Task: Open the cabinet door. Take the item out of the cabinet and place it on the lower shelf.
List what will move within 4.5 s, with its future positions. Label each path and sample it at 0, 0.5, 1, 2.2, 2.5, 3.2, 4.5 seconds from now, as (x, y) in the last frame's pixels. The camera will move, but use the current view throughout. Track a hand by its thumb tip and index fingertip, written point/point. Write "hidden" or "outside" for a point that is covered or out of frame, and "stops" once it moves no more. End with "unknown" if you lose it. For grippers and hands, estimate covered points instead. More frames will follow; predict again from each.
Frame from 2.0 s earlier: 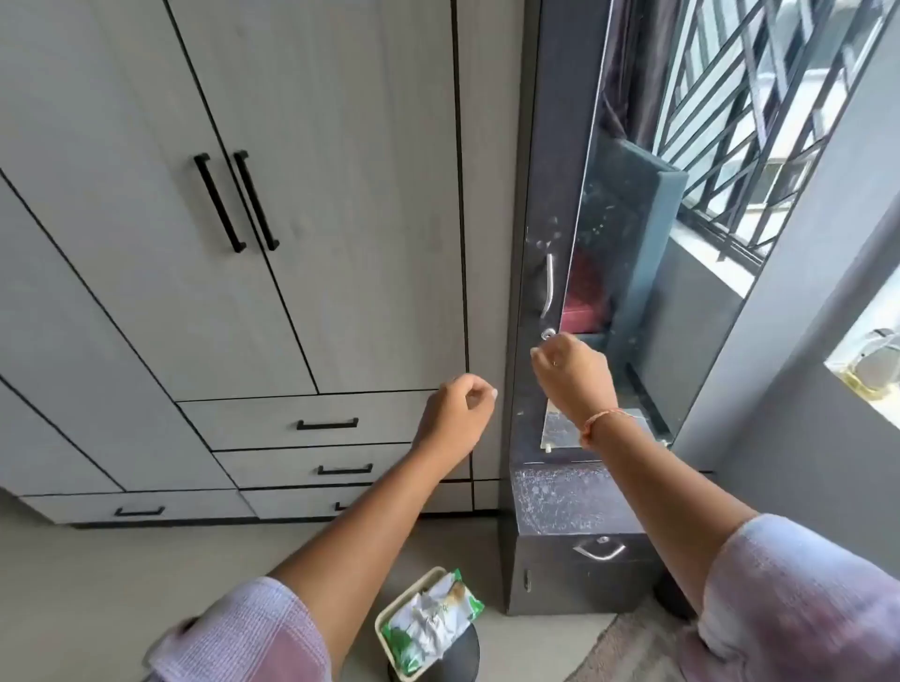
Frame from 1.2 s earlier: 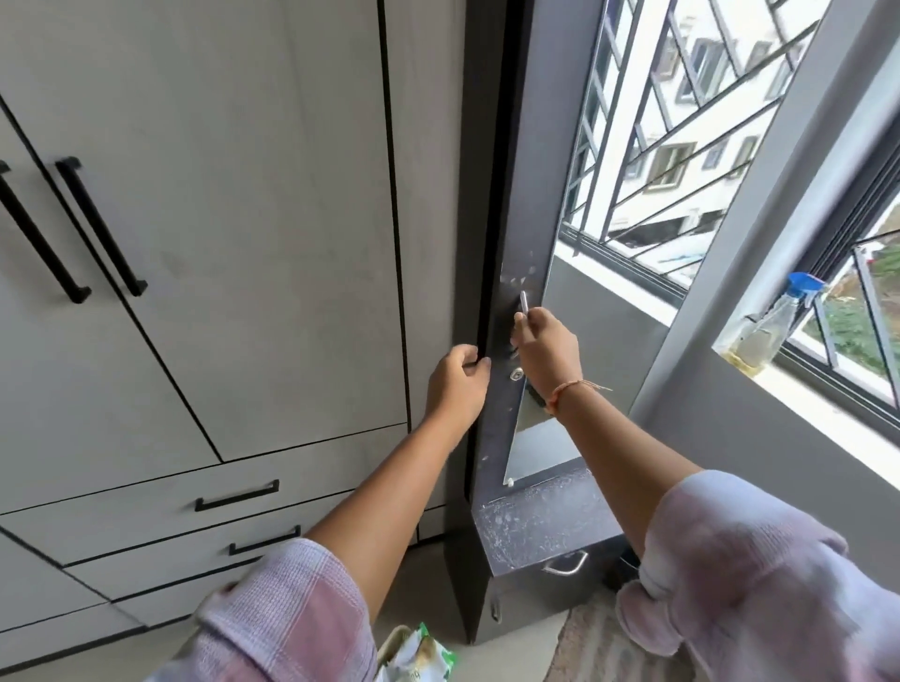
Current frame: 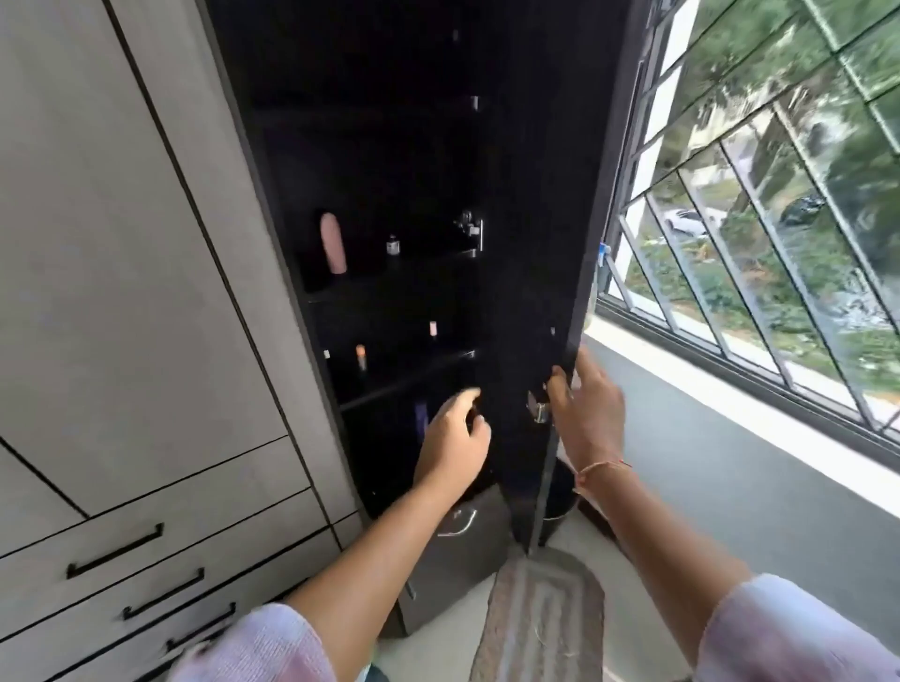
dark mirrored cabinet door: (548, 253) (588, 251) (602, 228) (556, 162) stops
pink bottle: (333, 243) (333, 243) (333, 243) (330, 228) (329, 228) (371, 295) (392, 465)
small black bottle with white label: (394, 245) (394, 245) (394, 245) (390, 239) (391, 242) (404, 294) (418, 468)
left hand: (478, 417)/(478, 389) (495, 376)/(463, 338) (468, 341)/(438, 307) (347, 224)/(318, 212) (341, 220)/(331, 223) (377, 279)/(362, 274) (395, 473)/(397, 465)
right hand: (559, 370)/(555, 347) (640, 344)/(662, 309) (555, 345)/(586, 293) (379, 225)/(394, 210) (386, 230)/(388, 217) (397, 283)/(403, 273) (420, 467)/(411, 463)

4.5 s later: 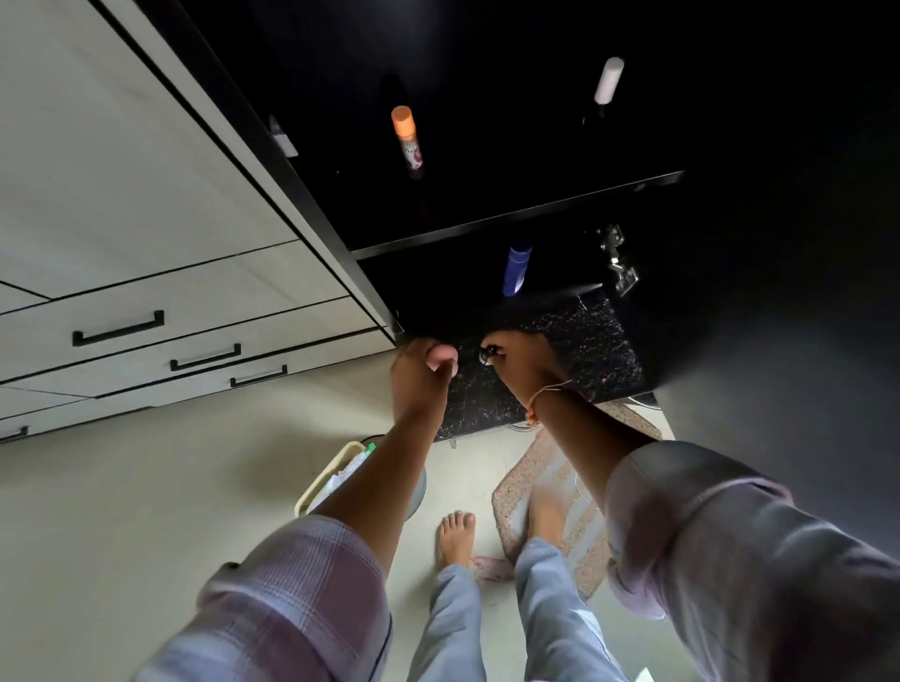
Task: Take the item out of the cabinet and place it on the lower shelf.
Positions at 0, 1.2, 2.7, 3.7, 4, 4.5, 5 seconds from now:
orange-capped tube: (408, 138) (408, 138) (439, 385) (446, 402) stops
white-capped nail polish: (606, 87) (606, 87) (523, 374) (496, 393) stops
blue lotion bottle: (516, 270) (516, 270) (516, 270) (516, 270) (516, 270) (516, 270) (479, 288)
left hand: (447, 365)/(452, 357) (465, 152)/(380, 71) (444, 387)/(443, 382) (458, 406)/(450, 390) (462, 412)/(448, 389) (448, 378)/(422, 362) (448, 372)/(423, 357)
right hand: (492, 355)/(479, 341) (584, 103)/(660, 52) (507, 381)/(513, 367) (494, 402)/(484, 382) (483, 412)/(490, 370) (519, 277)/(539, 234) (471, 288)/(485, 268)

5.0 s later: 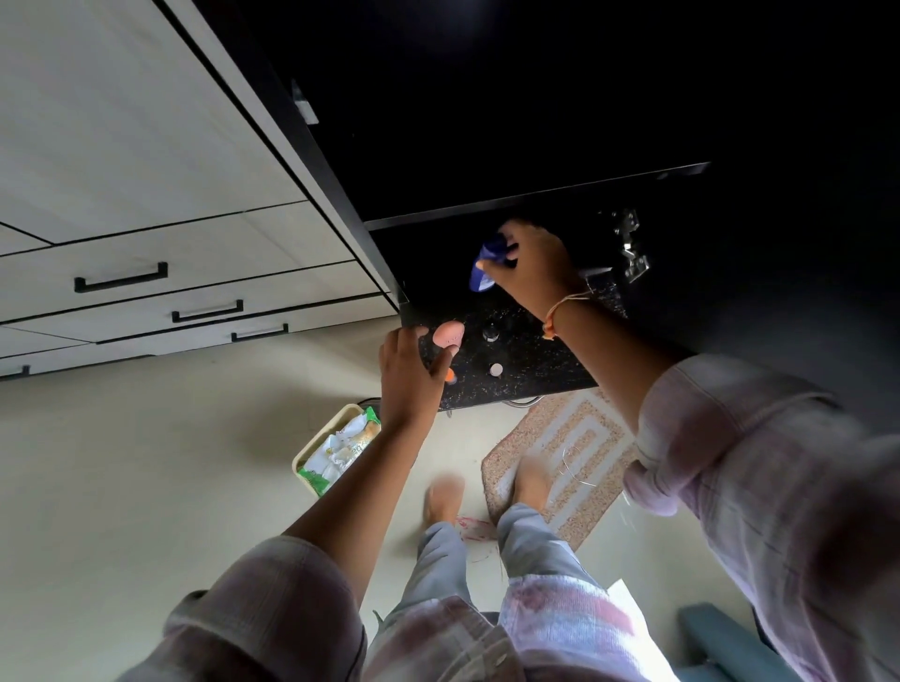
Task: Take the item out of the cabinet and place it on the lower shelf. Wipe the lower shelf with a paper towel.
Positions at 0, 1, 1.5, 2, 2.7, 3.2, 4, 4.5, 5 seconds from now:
blue lotion bottle: (488, 264) (468, 296) stops
white paper wipe: hidden hidden hidden hidden hidden hidden hidden (352, 465) (548, 434)
left hand: (451, 347)/(428, 330) (460, 346)/(430, 325) (461, 345)/(430, 324) (451, 348)/(420, 327) (316, 488)/(321, 486) (342, 475)/(328, 461) (312, 458)/(312, 458) (351, 465)/(356, 459) (523, 456)/(522, 426)
right hand: (481, 264)/(496, 245) (459, 307)/(477, 282) (457, 313)/(465, 275) (459, 306)/(481, 277) (355, 482)/(355, 470) (346, 481)/(346, 460) (348, 468)/(353, 448) (352, 472)/(350, 455) (574, 438)/(561, 428)

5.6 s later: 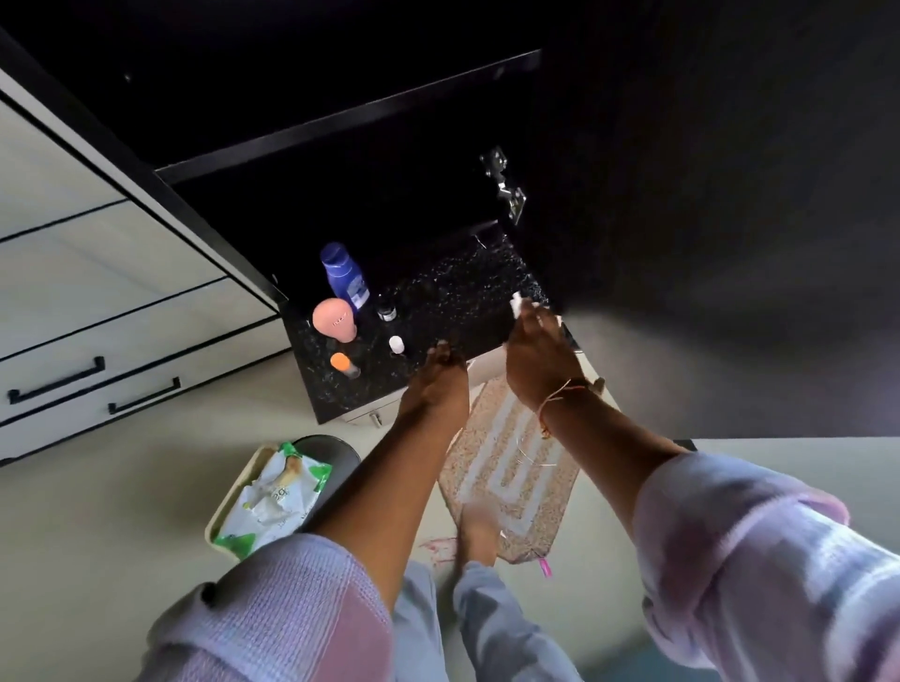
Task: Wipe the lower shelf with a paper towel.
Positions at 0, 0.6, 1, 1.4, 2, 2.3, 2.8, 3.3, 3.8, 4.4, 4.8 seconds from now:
white paper wipe: (522, 305) (528, 283) (503, 247) (492, 232) (464, 260) (531, 284) (465, 257) (455, 292) (439, 337) (420, 280) (427, 263)
left hand: (442, 375)/(443, 336) (452, 387)/(451, 356) (455, 393)/(448, 335) (456, 397)/(451, 337) (453, 401)/(452, 340) (453, 393)/(449, 337) (454, 402)/(453, 339) (455, 420)/(434, 370) (451, 408)/(435, 357) stops
right hand: (526, 346)/(527, 310) (516, 327)/(530, 290) (489, 289)/(506, 254) (479, 276)/(490, 236) (474, 298)/(467, 262) (513, 329)/(532, 324) (490, 285)/(463, 247) (483, 317)/(456, 284) (470, 358)/(443, 339) (453, 306)/(415, 281) (458, 290)/(427, 265)

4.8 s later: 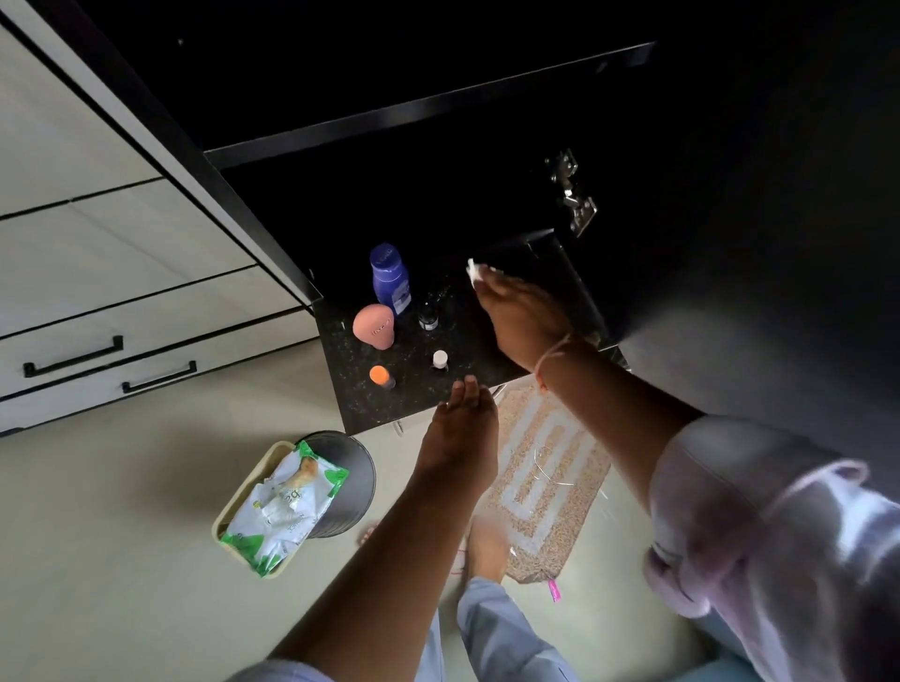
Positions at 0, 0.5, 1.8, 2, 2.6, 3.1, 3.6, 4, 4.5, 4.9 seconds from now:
white paper wipe: (477, 271) (568, 277) (503, 350) (473, 368) (482, 354) (567, 284) (493, 312) (512, 313) (506, 320) (511, 320)
left hand: (488, 437)/(480, 372) (490, 442)/(481, 374) (461, 447)/(443, 395) (459, 441)/(444, 400) (461, 443)/(446, 408) (465, 447)/(444, 401) (465, 448)/(447, 403) (457, 449)/(438, 412) (397, 437)/(393, 424) (399, 384)/(372, 358)
right hand: (509, 304)/(475, 274) (562, 306)/(570, 300) (530, 384)/(505, 360) (492, 395)/(473, 372) (512, 376)/(485, 347) (566, 330)/(570, 322) (529, 321)/(501, 311) (532, 322)/(521, 319) (531, 329)/(516, 314) (434, 381)/(431, 342)

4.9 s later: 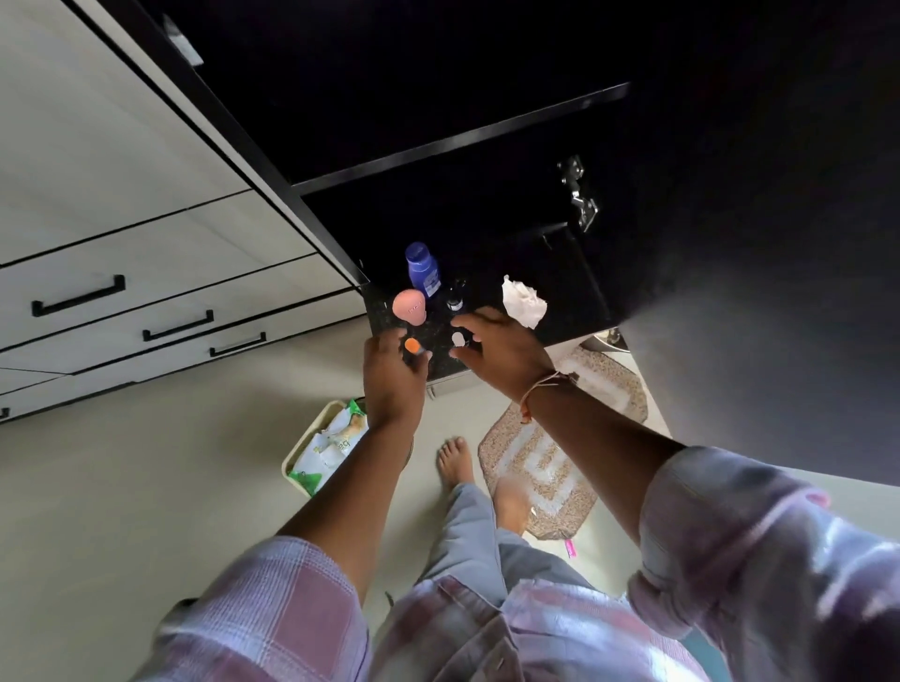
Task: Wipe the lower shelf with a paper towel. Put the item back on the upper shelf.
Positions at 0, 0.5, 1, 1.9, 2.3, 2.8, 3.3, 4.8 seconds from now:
orange-capped tube: (412, 346) (412, 342) (405, 230) (327, 63) (329, 67) (339, 77) stops
white-capped nail polish: (458, 340) (463, 345) (487, 236) outside outside stops
blue lotion bottle: (422, 269) (422, 269) (422, 269) (422, 269) (422, 269) (422, 269) (422, 269) (456, 203)
left hand: (427, 352)/(407, 331) (420, 344)/(416, 337) (408, 237)/(398, 216) (321, 35)/(329, 55) (332, 43)/(330, 54) (361, 87)/(314, 64) (389, 242)/(373, 221) (415, 300)/(385, 275)
right hand: (454, 350)/(453, 319) (464, 344)/(455, 336) (475, 238)/(492, 210) (503, 4)/outside (533, 0)/outside (521, 18)/outside (448, 204)/(455, 216) (449, 199)/(469, 189)

